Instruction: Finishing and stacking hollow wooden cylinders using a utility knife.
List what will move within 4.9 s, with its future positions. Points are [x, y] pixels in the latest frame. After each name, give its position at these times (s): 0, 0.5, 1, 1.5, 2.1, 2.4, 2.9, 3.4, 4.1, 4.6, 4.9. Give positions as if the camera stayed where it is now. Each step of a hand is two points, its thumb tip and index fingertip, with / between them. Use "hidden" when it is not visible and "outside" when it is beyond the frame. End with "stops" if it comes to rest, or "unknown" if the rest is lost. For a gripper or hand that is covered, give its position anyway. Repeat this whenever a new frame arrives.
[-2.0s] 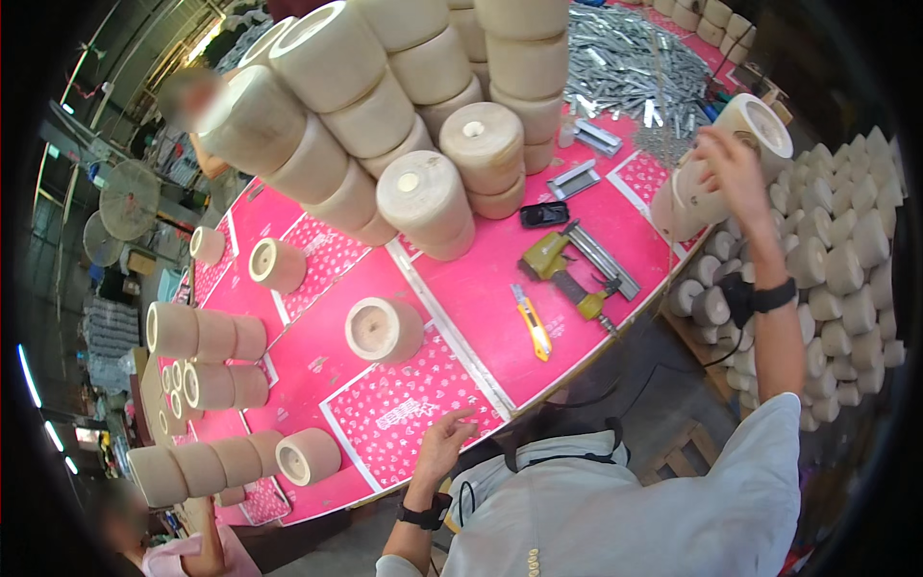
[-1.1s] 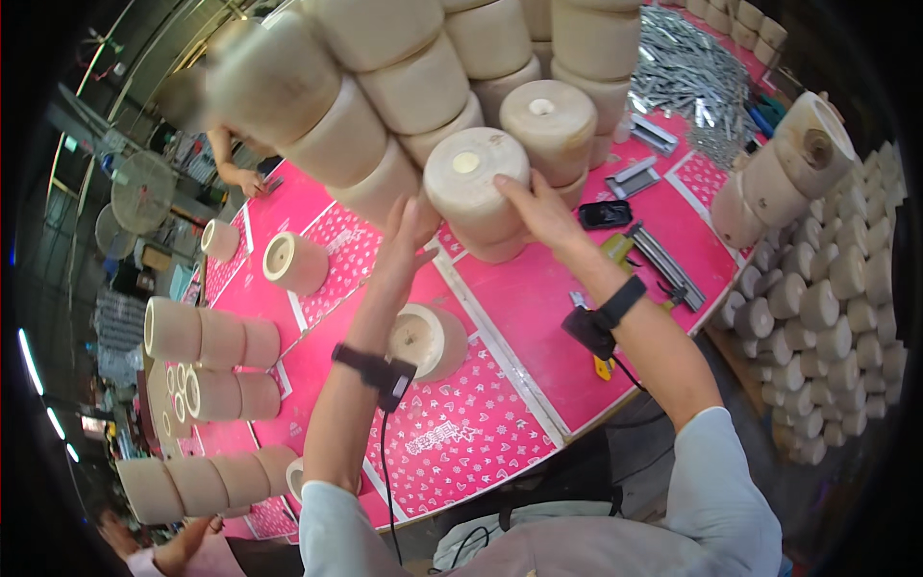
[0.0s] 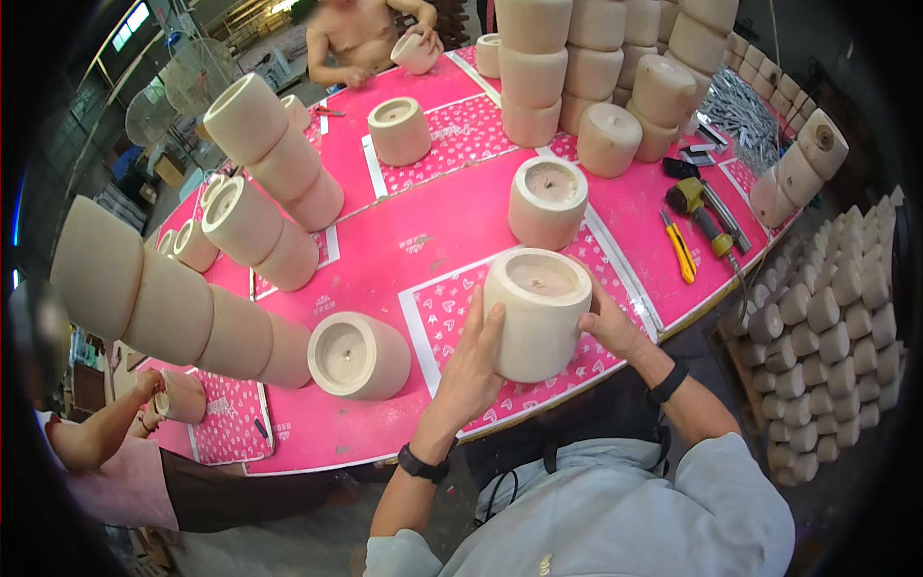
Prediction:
hollow wooden cylinder: [538, 312] [526, 348] [541, 311] [543, 313] [546, 312] [544, 309] [547, 320] [549, 321] [556, 327] stops
yellow utility knife: [679, 248] [679, 248] [676, 247] [683, 260] [611, 290] [587, 296] [585, 313] [597, 337] [603, 345] [609, 354] [611, 355]
left hand: [504, 364]/[498, 301] [527, 404]/[479, 331] [546, 369]/[488, 299] [541, 307]/[517, 266] [516, 292]/[509, 271] [519, 296]/[514, 272] [511, 305]/[508, 283] [520, 320]/[516, 294] [524, 304]/[534, 286] [515, 328]/[509, 301] [533, 322]/[537, 298]
right hand: [573, 322]/[567, 258] [562, 383]/[552, 308] [679, 251]/[687, 239] [682, 262]/[677, 252] [624, 302]/[603, 277] [605, 306]/[582, 287] [600, 319]/[586, 310] [597, 336]/[586, 322] [607, 344]/[592, 332] [618, 356]/[603, 334] [615, 355]/[598, 334]

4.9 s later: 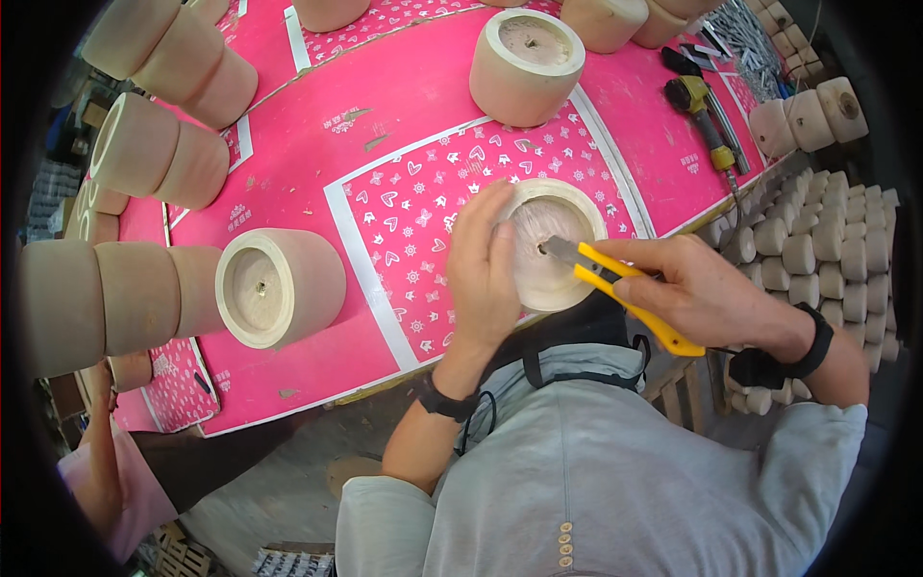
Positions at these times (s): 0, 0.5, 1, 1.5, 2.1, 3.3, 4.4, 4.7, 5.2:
hollow wooden cylinder: [547, 245] [546, 246] [549, 243] [553, 246] [554, 255] [552, 242] [462, 170] [256, 107] [239, 121]
yellow utility knife: [620, 287] [636, 280] [627, 275] [634, 279] [628, 308] [633, 287] [629, 184] stops
left hand: [509, 226]/[514, 193] [512, 217]/[503, 176] [513, 232]/[500, 197] [504, 240]/[502, 202] [518, 228]/[520, 194] [498, 227]/[497, 191] [465, 233]/[450, 186] [271, 117]/[237, 96] [275, 104]/[237, 85]
right hand: [628, 290]/[600, 252] [651, 281]/[623, 248] [635, 277]/[609, 261] [639, 278]/[616, 246] [627, 299]/[622, 300] [638, 290]/[615, 247] [640, 177]/[629, 164] [635, 183]/[628, 165] [635, 189]/[632, 168]

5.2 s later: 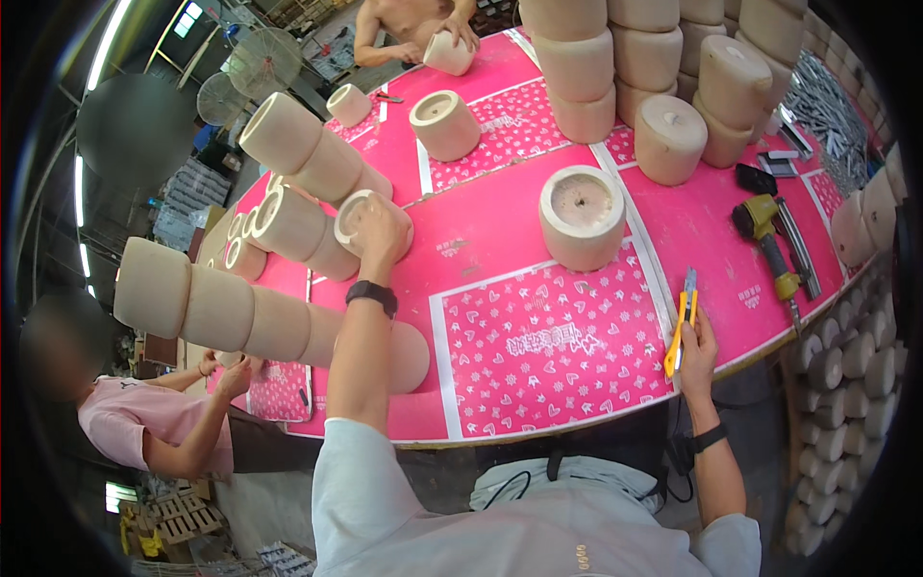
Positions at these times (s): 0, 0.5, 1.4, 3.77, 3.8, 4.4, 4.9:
hollow wooden cylinder: [404, 358] [374, 355] [329, 401] stops
yellow utility knife: [681, 326] [688, 320] [683, 323] hidden hidden [694, 288] [689, 280]
left hand: [400, 223]/[372, 203] [424, 352]/[417, 335] [467, 371]/[464, 344] outside outside outside outside

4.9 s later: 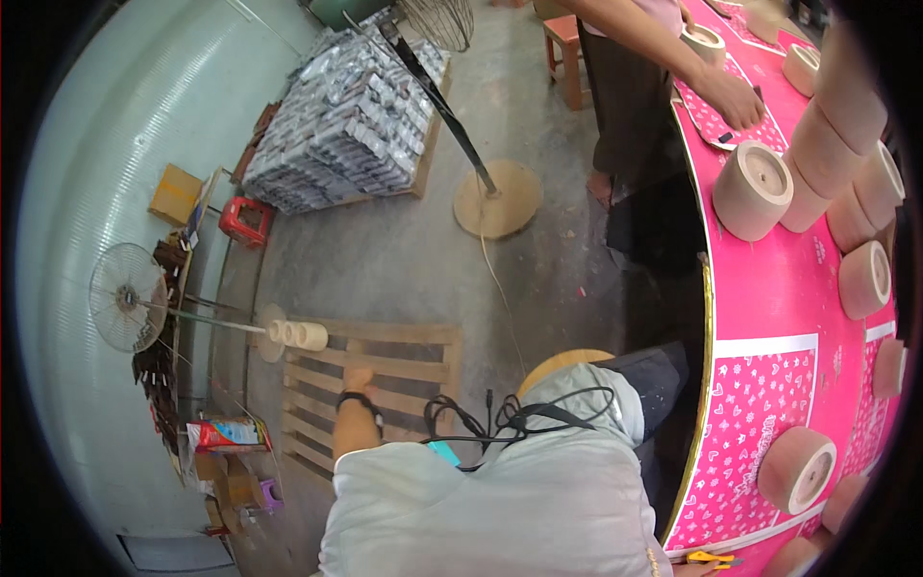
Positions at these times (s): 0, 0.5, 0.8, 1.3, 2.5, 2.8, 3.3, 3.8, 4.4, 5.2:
hollow wooden cylinder: [753, 190] [753, 190] [753, 190] [753, 190] [782, 364] [781, 388] [763, 432] [766, 433] [770, 434] [819, 308]
yellow utility knife: [708, 558] [699, 560] [702, 561] [700, 564] [695, 565] [696, 565] [772, 528] [788, 465] [776, 531] [690, 563]
left hand: [364, 399]/[364, 403] [493, 255]/[485, 259] [699, 323]/[711, 315] [764, 457]/[790, 446] [745, 370]/[770, 368] [749, 394]/[782, 382] [777, 401]/[798, 393] unknown
right hand: [729, 559]/[734, 563] [701, 567]/[705, 566] [706, 567]/[712, 568] [704, 570]/[709, 572] [699, 570]/[702, 573] [700, 571]/[704, 571] [765, 549]/[783, 530] [780, 492]/[786, 478] [773, 545]/[782, 531] [688, 569]/[694, 568]

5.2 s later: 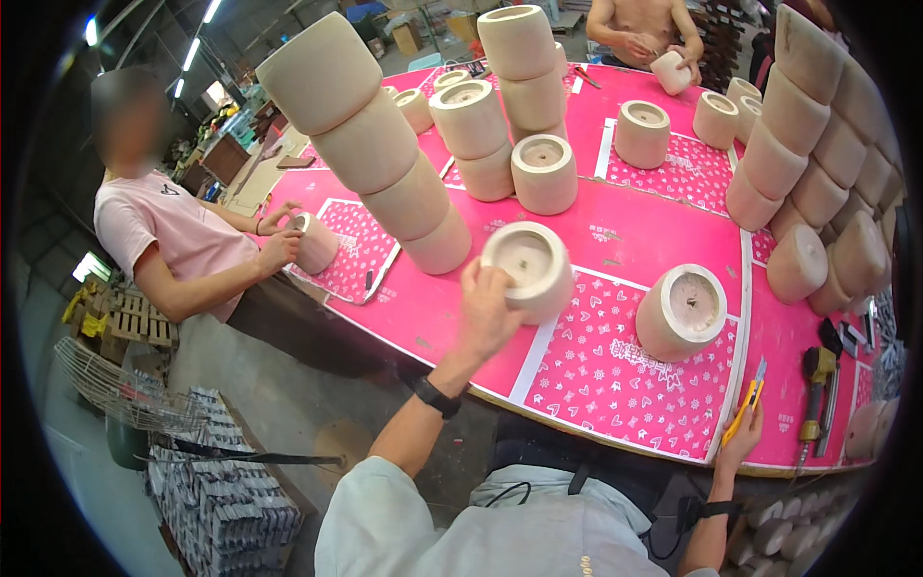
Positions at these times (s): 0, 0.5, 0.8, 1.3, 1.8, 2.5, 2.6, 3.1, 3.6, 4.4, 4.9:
hollow wooden cylinder: [526, 271] [407, 293] stops
white-rimmed hollow wooden cylinder: [681, 312] [681, 312] [681, 312] [681, 312] [675, 341] [661, 379] stops
yellow utility knife: [746, 404] [744, 407] [743, 406] [742, 405] [740, 404] [741, 404] [740, 404] [741, 405] [743, 406] [759, 399] [716, 399]
left hand: [525, 312]/[513, 282] [408, 317]/[386, 300] [493, 320]/[481, 282] [677, 201]/[658, 142] [659, 312]/[665, 287] [664, 368]/[682, 323] [665, 365]/[678, 321] [668, 372]/[685, 328] [667, 373]/[681, 328] [668, 375]/[680, 328] [664, 345]/[675, 326]
right hand: [750, 407]/[754, 396] [750, 410]/[753, 400] [749, 407]/[752, 397] [747, 407]/[752, 395] [746, 407]/[749, 398] [746, 407]/[750, 397] [746, 407]/[750, 398] [746, 407]/[750, 399] [748, 409]/[750, 399] [766, 402]/[766, 388] [726, 418]/[723, 396]

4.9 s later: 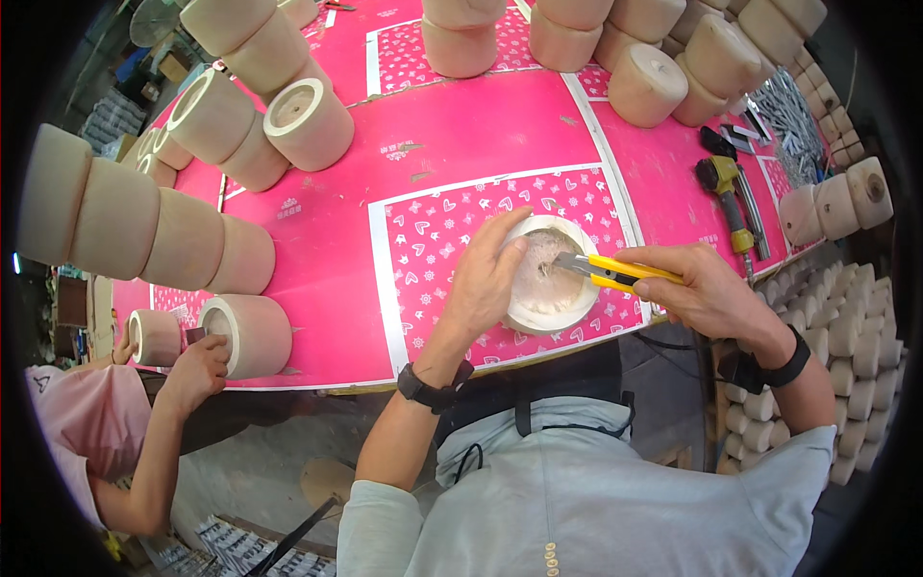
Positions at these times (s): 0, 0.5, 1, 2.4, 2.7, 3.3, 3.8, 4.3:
yellow utility knife: [620, 273] [593, 276] [593, 282] [605, 293] [610, 300] [604, 307] [626, 297] [611, 288]
left hand: [522, 240]/[524, 211] [520, 242]/[524, 213] [512, 253]/[513, 222] [519, 278]/[514, 244] [537, 250]/[550, 223] [522, 276]/[534, 247] [522, 253]/[520, 225] [515, 273]/[494, 235]
right hand: [646, 291]/[628, 265] [620, 289]/[614, 282] [619, 296]/[623, 295] [616, 291]/[598, 272] [626, 302]/[612, 291] [617, 309]/[600, 303] [642, 294]/[629, 296] [634, 300]/[617, 289]

